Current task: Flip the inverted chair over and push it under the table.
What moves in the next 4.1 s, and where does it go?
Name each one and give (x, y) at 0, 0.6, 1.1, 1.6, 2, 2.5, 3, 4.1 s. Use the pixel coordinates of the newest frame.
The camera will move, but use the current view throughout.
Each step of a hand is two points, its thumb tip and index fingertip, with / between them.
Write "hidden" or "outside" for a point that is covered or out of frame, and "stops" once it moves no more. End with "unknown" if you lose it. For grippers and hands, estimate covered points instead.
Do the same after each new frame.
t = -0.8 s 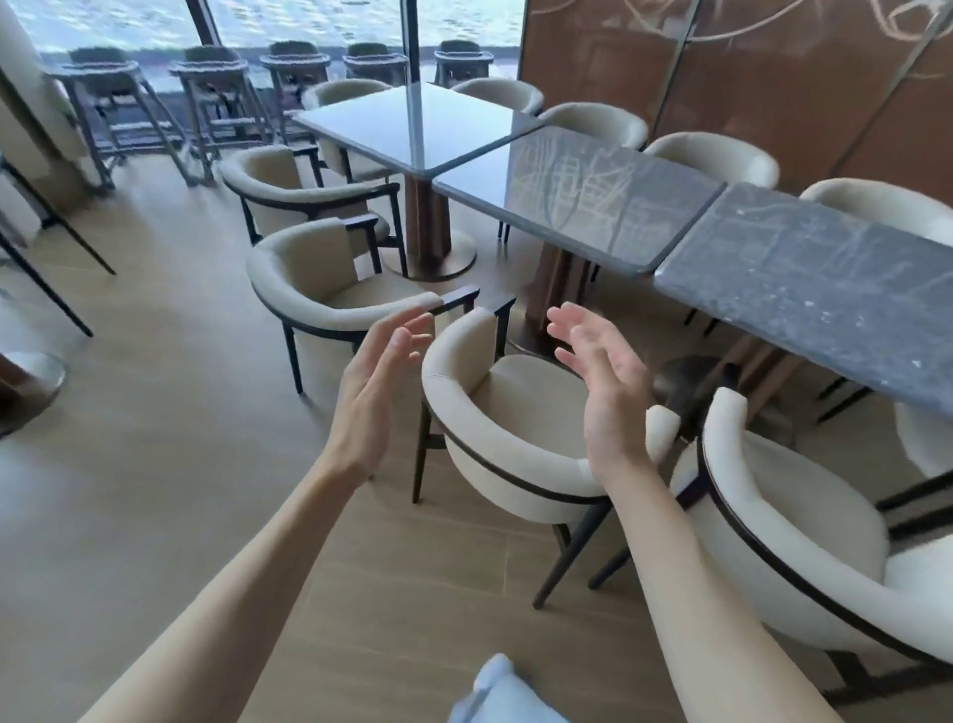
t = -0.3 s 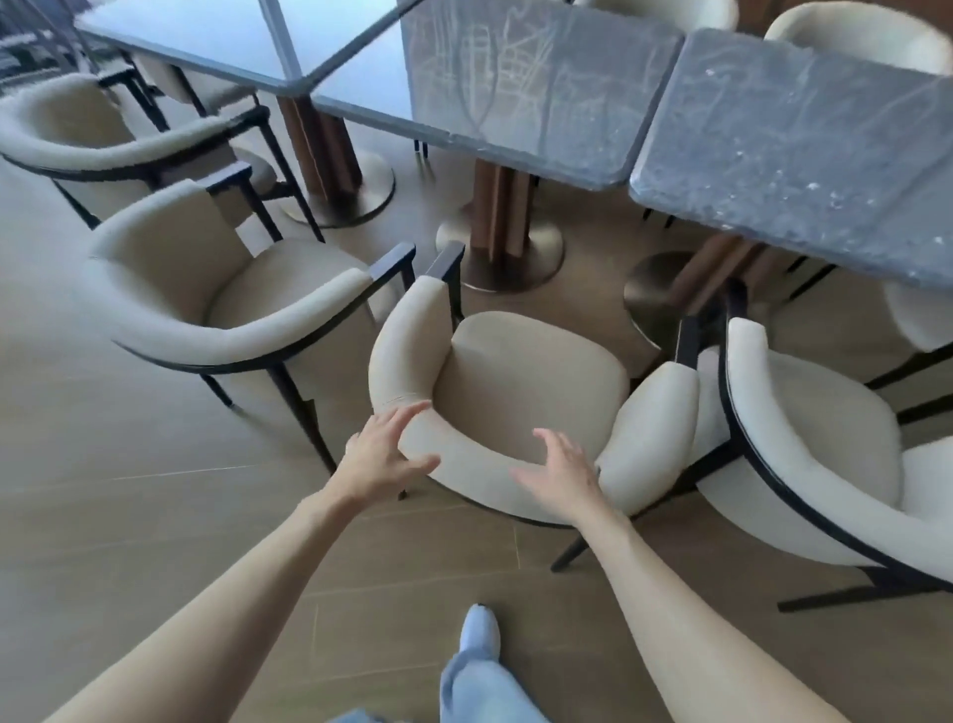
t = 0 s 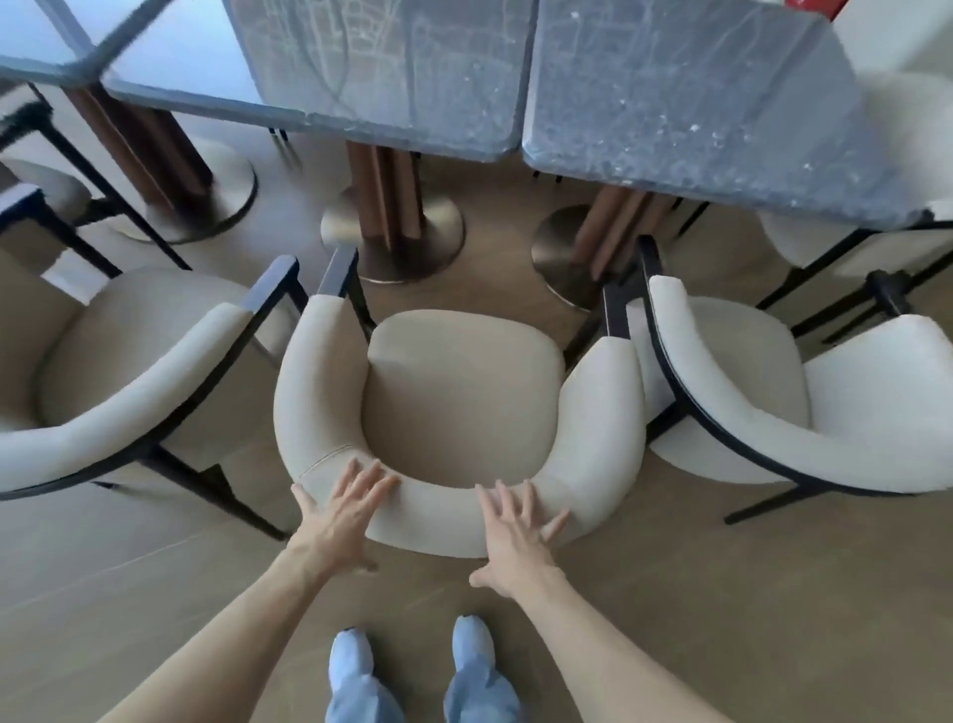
cream armchair with black frame: (462, 417) (458, 384) (458, 359) (457, 345) (467, 357) stops
left hand: (377, 565)/(394, 465) (378, 483)/(410, 422) (377, 455)/(410, 394) (379, 439)/(409, 374) (305, 331)/(321, 314) unknown
right hand: (474, 579)/(483, 483) (481, 504)/(482, 431) (474, 472)/(477, 406) (468, 456)/(476, 391) (397, 341)/(403, 328) outside outside outside

